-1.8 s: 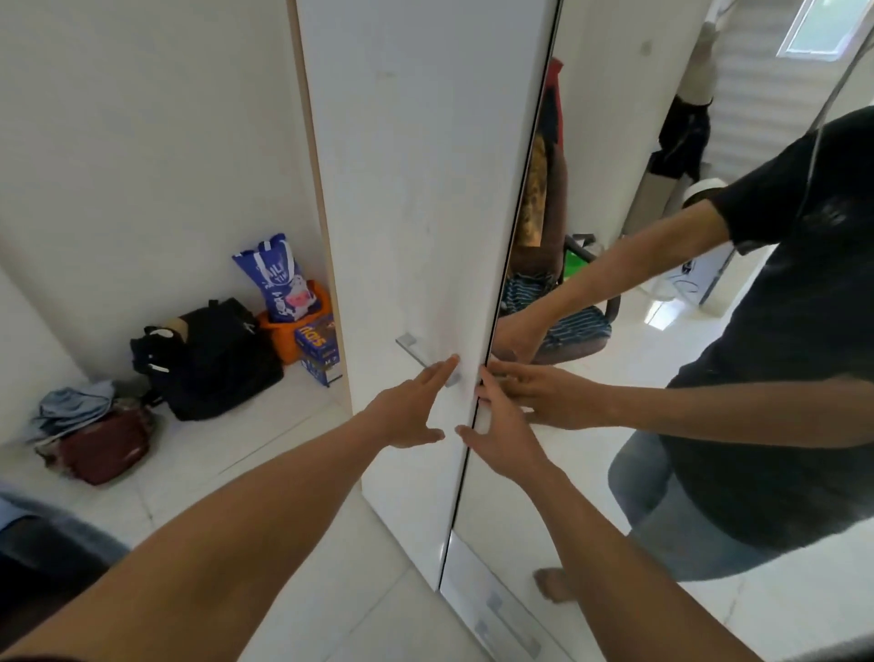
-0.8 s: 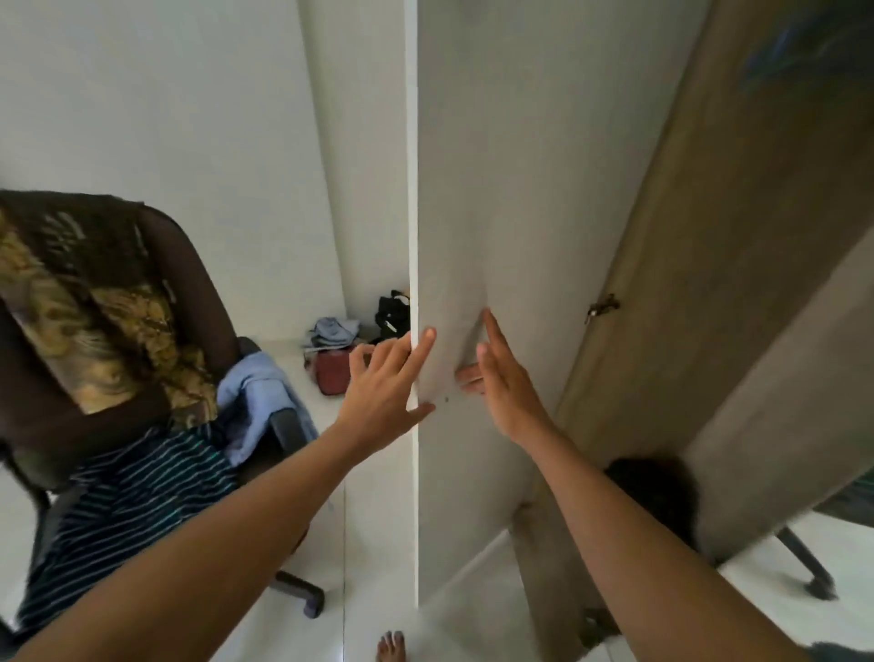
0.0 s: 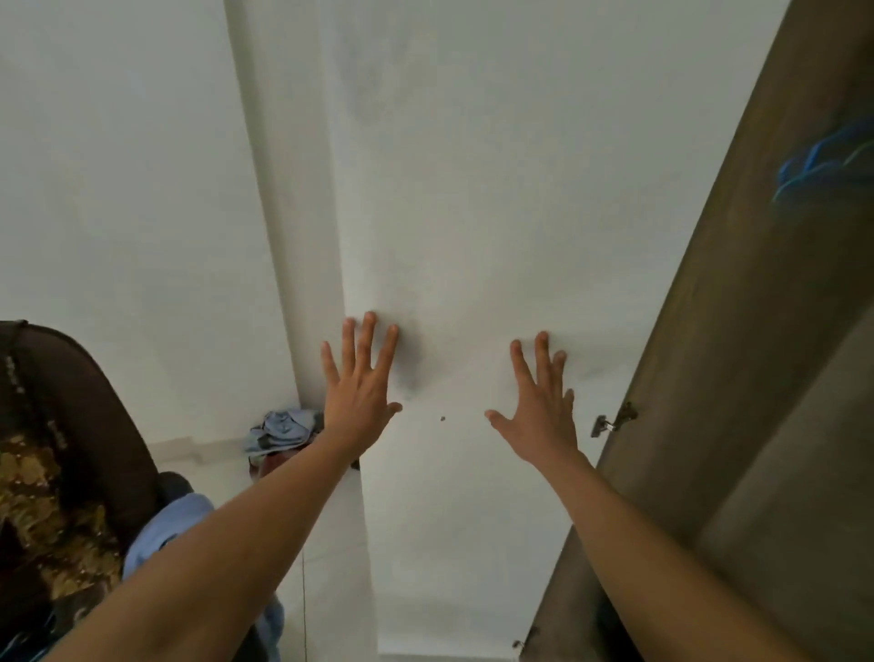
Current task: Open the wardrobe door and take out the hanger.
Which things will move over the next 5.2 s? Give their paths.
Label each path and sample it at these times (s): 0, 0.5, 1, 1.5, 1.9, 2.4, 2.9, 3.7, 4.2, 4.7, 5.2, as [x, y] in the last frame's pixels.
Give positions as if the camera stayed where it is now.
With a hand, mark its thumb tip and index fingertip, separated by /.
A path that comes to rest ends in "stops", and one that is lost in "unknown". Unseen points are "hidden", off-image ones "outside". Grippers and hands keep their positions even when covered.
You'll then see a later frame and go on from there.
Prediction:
white wardrobe door: [505, 287] [492, 221] [633, 45] stops
blue plastic hanger: [833, 161] [833, 161] [833, 161] [833, 161] [833, 161] outside outside outside outside outside [663, 90]
left hand: [399, 417]/[386, 329] [568, 336]/[553, 257] [813, 197]/[865, 71] outside outside outside outside [870, 169]/outside outside [819, 125]/outside [655, 168]/outside
right hand: [490, 411]/[520, 342] [554, 370]/[583, 303] outside outside outside outside outside outside outside [832, 144]/outside [655, 177]/outside

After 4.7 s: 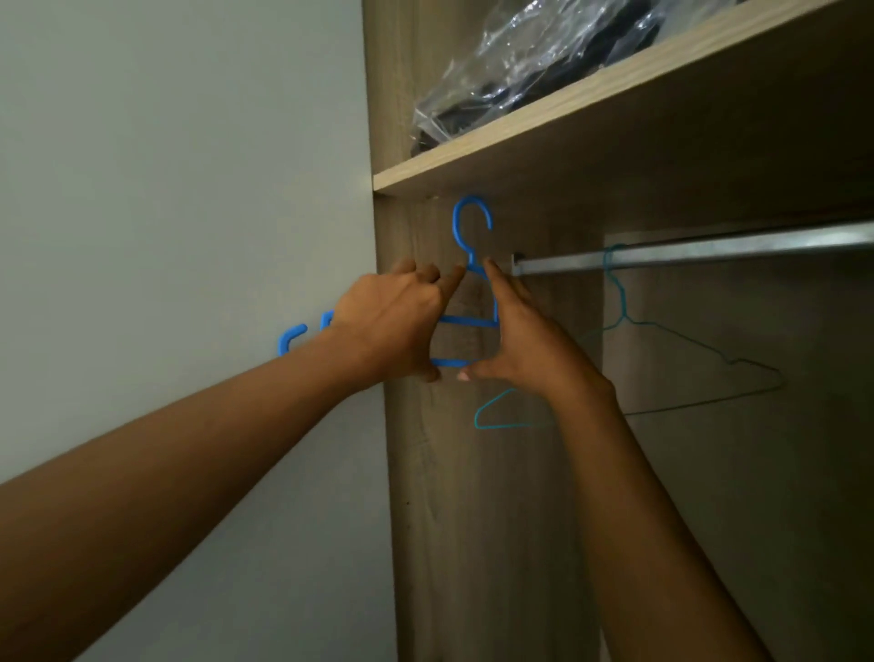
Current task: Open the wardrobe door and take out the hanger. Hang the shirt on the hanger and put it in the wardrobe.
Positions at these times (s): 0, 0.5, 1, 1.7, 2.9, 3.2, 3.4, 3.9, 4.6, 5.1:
blue plastic hanger: [464, 317] [169, 410] hidden hidden outside outside outside outside outside outside
left hand: [437, 367]/[459, 255] [167, 507]/[143, 287] unknown
right hand: [456, 379]/[487, 258] [190, 506]/[217, 296] unknown

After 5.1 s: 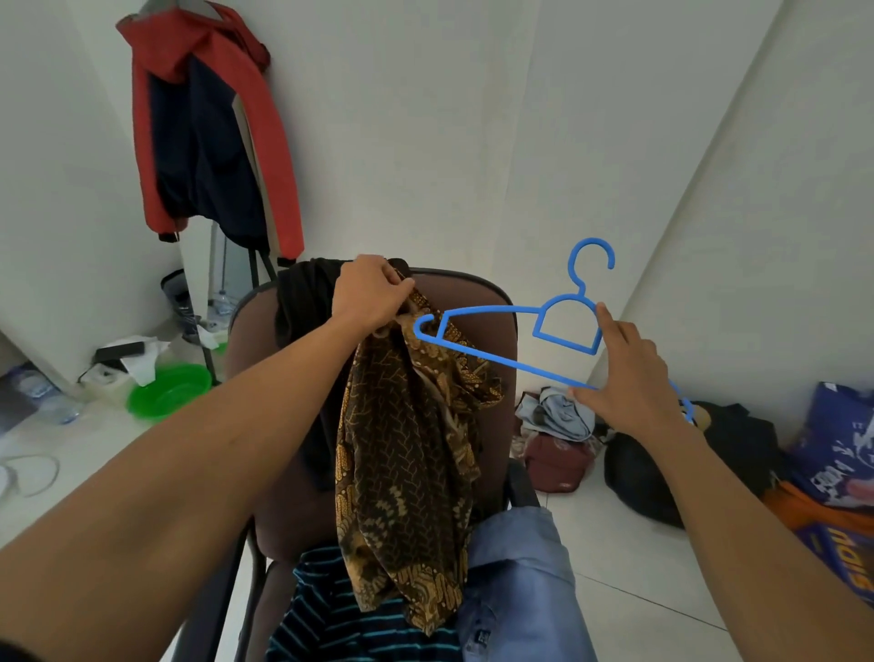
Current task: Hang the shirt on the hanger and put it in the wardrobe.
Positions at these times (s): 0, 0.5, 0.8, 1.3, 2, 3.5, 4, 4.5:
blue plastic hanger: [564, 341] [579, 325] [710, 294] hidden hidden hidden hidden hidden
brown batik shirt: [410, 457] [413, 488] [500, 540] outside hidden hidden hidden hidden
left hand: [407, 278]/[401, 292] [398, 298]/[406, 293] [598, 248]/[631, 219] unknown
right hand: [566, 389]/[601, 306] [577, 383]/[634, 278] [709, 371]/[830, 222] unknown

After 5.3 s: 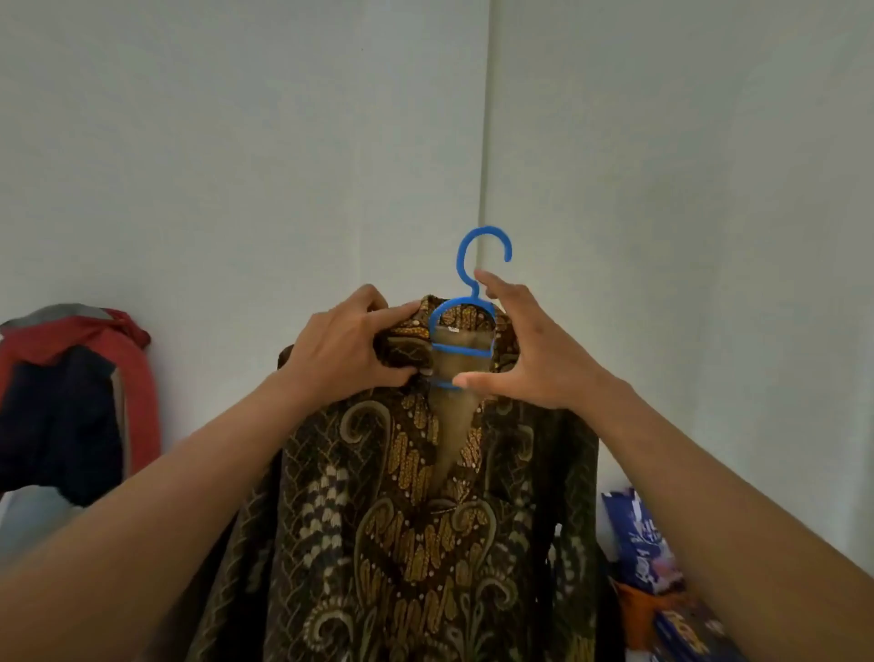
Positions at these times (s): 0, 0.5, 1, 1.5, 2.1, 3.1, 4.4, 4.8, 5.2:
blue plastic hanger: [463, 348] [780, 413] hidden outside outside outside outside outside outside
brown batik shirt: [423, 505] [546, 547] outside outside outside outside outside outside outside
left hand: [415, 370]/[415, 302] [621, 464]/[616, 320] outside outside outside outside outside outside outside
right hand: [456, 382]/[474, 274] [679, 416]/[714, 301] outside outside outside outside outside outside outside

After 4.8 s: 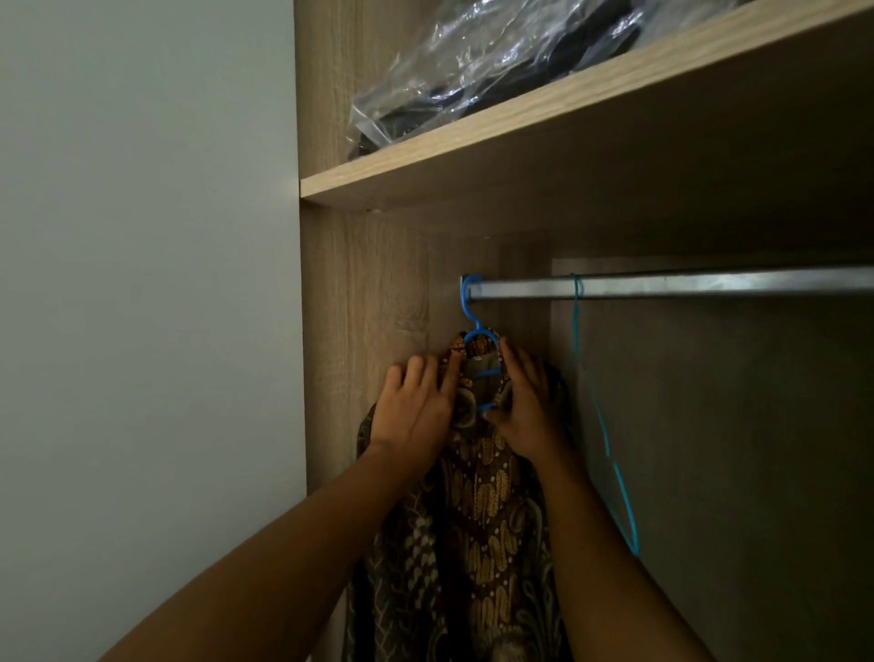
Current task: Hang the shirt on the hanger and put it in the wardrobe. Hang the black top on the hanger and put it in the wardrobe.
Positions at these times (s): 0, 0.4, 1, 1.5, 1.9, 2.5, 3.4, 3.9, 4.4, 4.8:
blue plastic hanger: [483, 371] [517, 338] [517, 338] [517, 338] [517, 338] [517, 338] hidden hidden hidden hidden
teal wire hanger: [598, 416] [598, 416] [598, 416] [588, 430] [570, 390] [505, 416] hidden hidden hidden hidden
brown batik shirt: [464, 519] [451, 535] [451, 535] [451, 535] [451, 535] [451, 535] [451, 535] hidden hidden hidden
left hand: [460, 420]/[452, 344] [443, 368]/[441, 279] [587, 342]/[556, 275] [559, 472]/[525, 357] [495, 415]/[516, 315] [441, 443]/[467, 295] unknown
right hand: [482, 415]/[505, 334] [421, 480]/[426, 403] [589, 332]/[605, 321] [564, 370]/[554, 330] [522, 452]/[578, 368] [468, 462]/[534, 355] unknown

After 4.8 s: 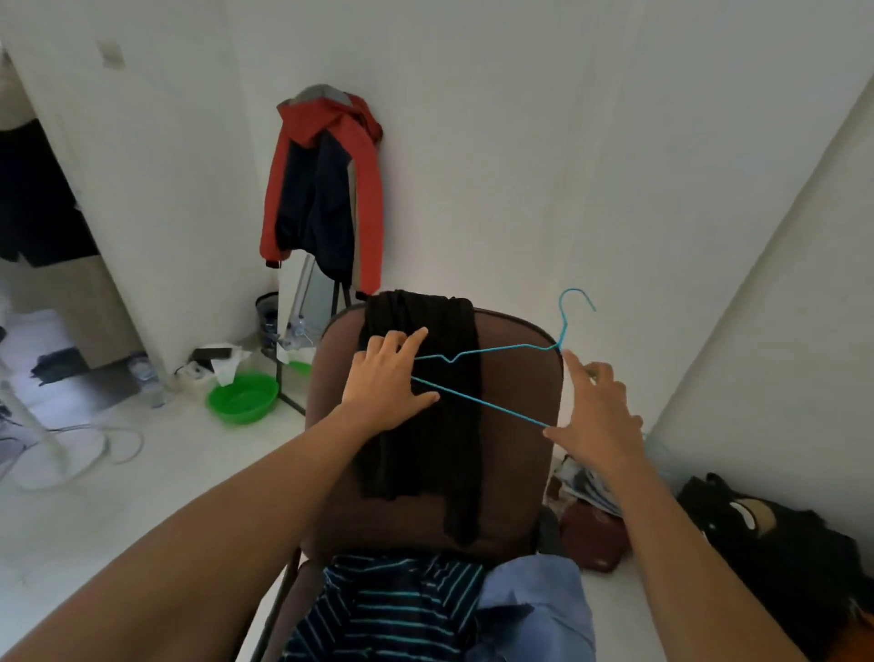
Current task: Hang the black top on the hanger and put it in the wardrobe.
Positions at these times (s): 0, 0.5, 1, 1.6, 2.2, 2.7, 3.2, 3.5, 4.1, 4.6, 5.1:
teal wire hanger: [539, 382] [549, 328] [509, 338] [525, 357] [538, 356] [534, 355] [532, 346] [541, 328] [841, 313] hidden hidden
black long-sleeved top: [426, 410] [421, 387] [418, 395] [410, 400] [410, 401] [407, 411] [405, 419] [399, 435] [595, 565] hidden [725, 588]
left hand: [439, 392]/[420, 325] [416, 325]/[427, 309] [404, 407]/[420, 397] [416, 312]/[400, 274] [387, 297]/[391, 282] [392, 293]/[385, 302] [368, 303]/[395, 294] [387, 296]/[427, 304] [757, 211]/[862, 184] unknown
right hand: [543, 434]/[567, 353] [534, 367]/[576, 305] [501, 381]/[533, 317] [516, 395]/[552, 335] [523, 393]/[563, 333] [517, 392]/[558, 331] [518, 388]/[558, 321] [535, 376]/[567, 295] [737, 379]/outside unknown

